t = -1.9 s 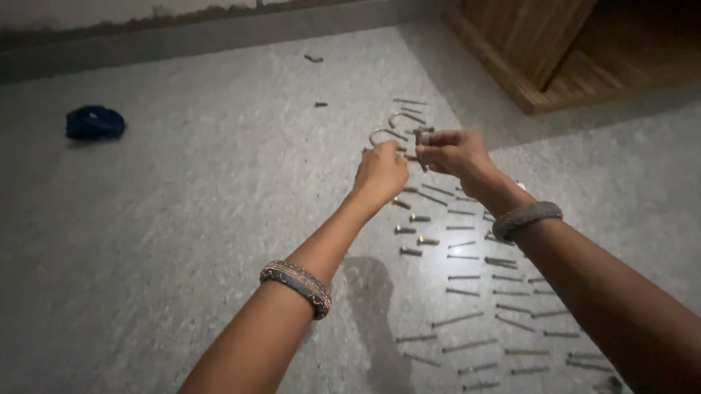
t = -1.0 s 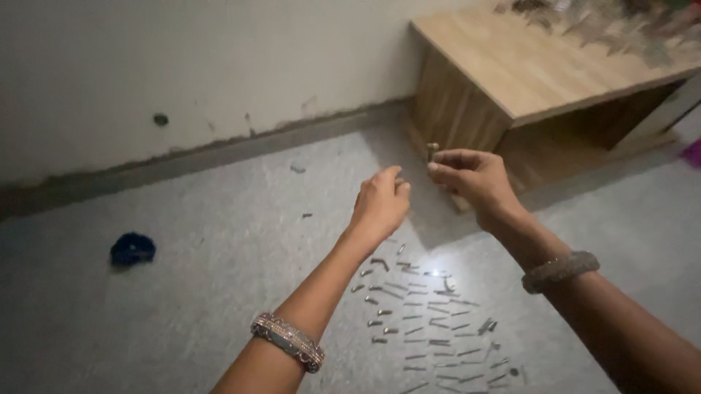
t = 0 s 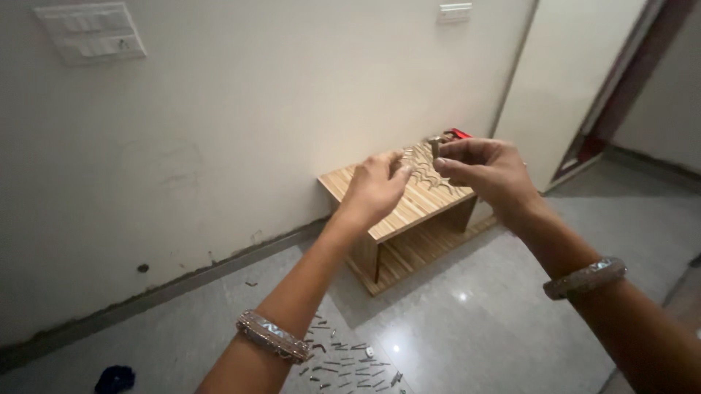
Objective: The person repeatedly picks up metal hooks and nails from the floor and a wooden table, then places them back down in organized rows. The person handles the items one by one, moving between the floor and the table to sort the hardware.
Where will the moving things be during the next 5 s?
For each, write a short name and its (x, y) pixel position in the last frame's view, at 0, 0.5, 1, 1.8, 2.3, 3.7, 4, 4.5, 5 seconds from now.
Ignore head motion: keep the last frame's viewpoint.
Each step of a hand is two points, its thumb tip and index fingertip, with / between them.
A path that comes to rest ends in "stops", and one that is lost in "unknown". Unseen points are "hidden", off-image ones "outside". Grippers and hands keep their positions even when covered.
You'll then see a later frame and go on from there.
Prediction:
silver hex-head bolt: (435, 149) (565, 168) outside (691, 113) (608, 75) (476, 45) (448, 50) (415, 66) (394, 104)
left hand: (411, 165)/(401, 152) (537, 192)/(517, 171) (686, 187)/(649, 167) (664, 129)/(638, 121) (600, 87)/(583, 82) (475, 53)/(465, 52) (448, 55)/(438, 54) (415, 68)/(408, 69) (392, 105)/(389, 107)
right hand: (440, 163)/(438, 152) (572, 187)/(562, 175) outside (698, 123)/(685, 119) (613, 82)/(607, 80) (480, 49)/(477, 48) (452, 52)/(449, 52) (418, 68)/(416, 67) (397, 105)/(396, 105)

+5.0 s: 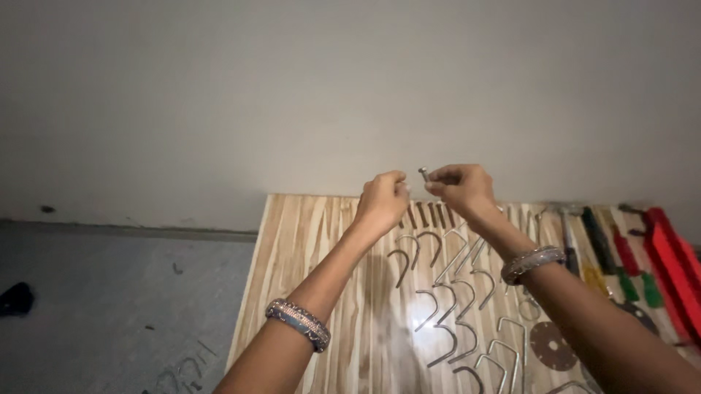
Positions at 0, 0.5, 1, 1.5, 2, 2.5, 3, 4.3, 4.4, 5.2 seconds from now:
silver hex-head bolt: (425, 176) (407, 233) (400, 237) (396, 240) (397, 239) hidden hidden hidden hidden hidden
left hand: (405, 185)/(403, 178) (387, 228)/(387, 221) (384, 244)/(384, 238) (383, 247)/(384, 242) (385, 248)/(385, 244) (387, 240)/(389, 230) (381, 193)/(388, 177) outside outside unknown
right hand: (429, 185)/(431, 179) (409, 239)/(416, 230) (402, 242)/(410, 234) (400, 246)/(407, 238) (397, 245)/(407, 237) (396, 230)/(399, 228) (394, 177)/(396, 174) outside outside unknown

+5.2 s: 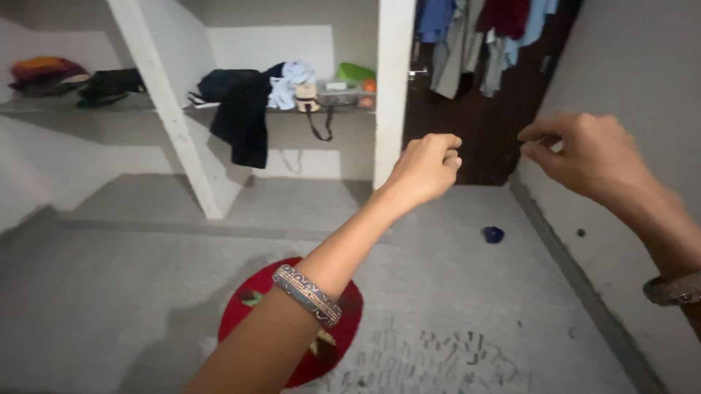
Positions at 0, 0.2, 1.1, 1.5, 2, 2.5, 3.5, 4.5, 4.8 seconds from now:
left hand: (457, 159)/(458, 141) (413, 151)/(415, 135) (376, 104)/(379, 94) (381, 92)/(387, 83) (400, 79)/(411, 75) (451, 89)/(463, 88) (515, 186)/(528, 189) (468, 351)/(473, 356) (458, 364)/(464, 368)
right hand: (533, 150)/(532, 136) (479, 143)/(480, 131) (406, 103)/(409, 95) (413, 98)/(417, 90) (423, 82)/(431, 78) (463, 96)/(473, 94) (514, 188)/(522, 189) (472, 361)/(473, 360) (458, 375)/(460, 376)

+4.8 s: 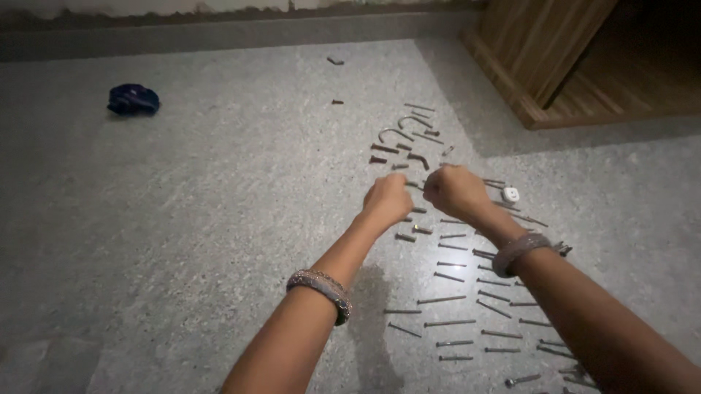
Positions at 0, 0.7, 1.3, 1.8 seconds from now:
short steel bolt: (405, 238) (405, 238) (401, 230) (406, 207)
left hand: (403, 194)/(404, 187) (386, 231)/(387, 229) (387, 233)/(385, 230) (393, 221)/(394, 217)
right hand: (428, 194)/(427, 192) (420, 232)/(416, 228) (407, 234)/(411, 232) (411, 214)/(416, 212)

